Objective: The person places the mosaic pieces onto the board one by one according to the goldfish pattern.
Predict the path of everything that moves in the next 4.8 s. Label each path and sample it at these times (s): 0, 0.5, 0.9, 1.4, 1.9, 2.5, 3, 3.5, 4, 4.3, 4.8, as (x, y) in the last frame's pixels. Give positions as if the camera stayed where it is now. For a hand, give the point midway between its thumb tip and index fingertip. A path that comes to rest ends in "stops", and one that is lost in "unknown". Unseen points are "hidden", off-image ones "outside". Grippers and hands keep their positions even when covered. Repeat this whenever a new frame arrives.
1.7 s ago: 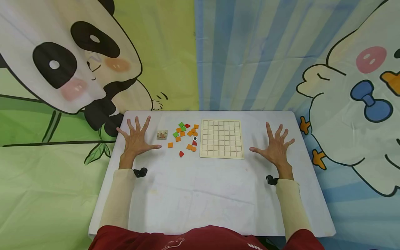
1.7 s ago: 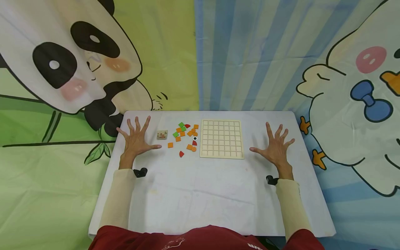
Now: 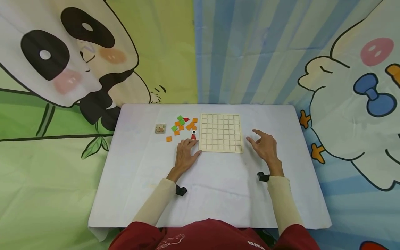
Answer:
orange square tile: (194, 128) (194, 128) (194, 128) (194, 128) (194, 128) (194, 128) (193, 127) (193, 127) (200, 124) (202, 126) (206, 129)
left hand: (198, 146) (196, 138) (194, 133) (198, 144) stops
right hand: (248, 134) (246, 133) (242, 134) (221, 125) (207, 122) (192, 126) (191, 128) (194, 128) (197, 124) (200, 125) (204, 127)

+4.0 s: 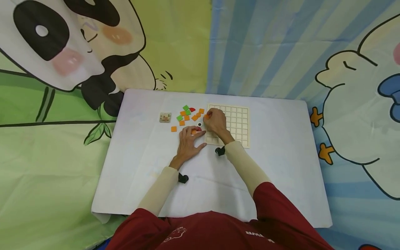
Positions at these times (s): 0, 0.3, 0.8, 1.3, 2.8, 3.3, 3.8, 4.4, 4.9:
orange square tile: (207, 117) (209, 119) (213, 122) (214, 124) (211, 129) stops
right hand: (204, 116) (207, 118) (211, 120) (212, 122) (208, 128) (208, 130) (209, 130) (203, 115) (197, 115)

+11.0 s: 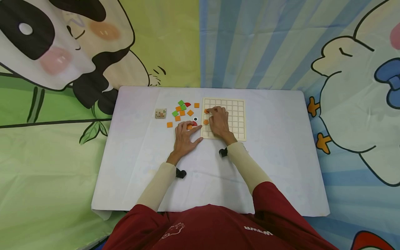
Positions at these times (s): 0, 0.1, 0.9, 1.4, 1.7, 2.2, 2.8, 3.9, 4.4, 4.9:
orange square tile: hidden hidden (194, 128) (194, 128) (194, 128) (191, 128) (190, 127) (210, 127) (211, 133) (210, 133)
right hand: (208, 113) (207, 113) (208, 112) (201, 117) (194, 124) (189, 125) (191, 123) (207, 126) (209, 133) (208, 135)

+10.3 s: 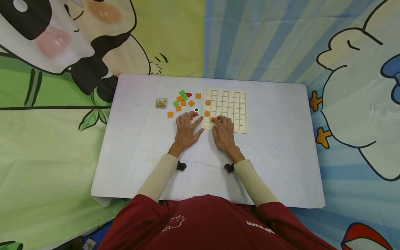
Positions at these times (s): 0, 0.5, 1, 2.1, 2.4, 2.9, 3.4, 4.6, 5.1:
red quarter-circle tile: (196, 115) (196, 115) (196, 115) (193, 114) (195, 109) (214, 105) (225, 112) (221, 118) (218, 120)
right hand: (212, 122) (212, 123) (210, 117) (192, 112) (192, 110) (210, 104) (222, 111) (221, 115) (218, 117)

